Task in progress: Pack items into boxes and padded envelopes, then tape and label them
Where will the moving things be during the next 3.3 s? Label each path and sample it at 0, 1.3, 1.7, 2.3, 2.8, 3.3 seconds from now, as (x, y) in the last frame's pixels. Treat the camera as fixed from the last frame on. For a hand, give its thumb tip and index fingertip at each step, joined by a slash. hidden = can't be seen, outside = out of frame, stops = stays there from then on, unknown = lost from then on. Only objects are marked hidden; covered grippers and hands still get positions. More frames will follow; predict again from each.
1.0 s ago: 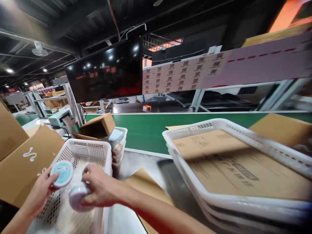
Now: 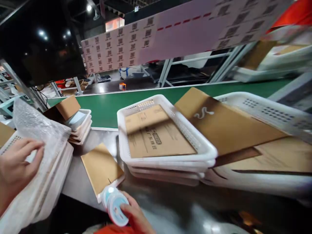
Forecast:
round tin with light blue label: (110, 197) (109, 177) (110, 174) (100, 163) stops
round tin with light blue label: (118, 209) (119, 195) (120, 189) (114, 177) (107, 168) (102, 161)
clear bubble wrap bag: hidden (101, 173) (99, 170) (93, 159) stops
right hand: (121, 205)/(114, 194) (120, 191)/(121, 192) (122, 185)/(123, 189) unknown

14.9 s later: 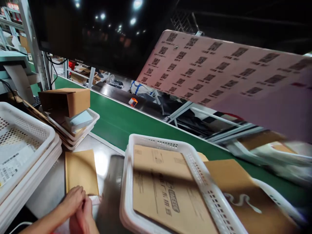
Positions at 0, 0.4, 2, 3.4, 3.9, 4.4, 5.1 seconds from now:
tan padded envelope: (81, 174) (83, 177) (74, 195) (75, 191) (74, 189) (74, 191) (74, 187)
left hand: (80, 199)/(84, 199) (75, 209)/(83, 198) outside/(47, 229) (39, 214)/(52, 213) (41, 216)/(49, 217) (48, 215)/(49, 214) (52, 210)/(43, 213)

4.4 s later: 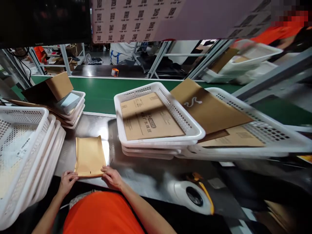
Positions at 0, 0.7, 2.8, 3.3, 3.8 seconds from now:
tan padded envelope: (90, 157) (90, 155) (82, 157) stops
white shipping label: (23, 147) (23, 147) (87, 186) (88, 189) (88, 191)
right hand: (103, 174)/(101, 177) (106, 165)/(107, 161) (87, 174)/(85, 173) (89, 176)/(86, 177) (89, 179)/(87, 181)

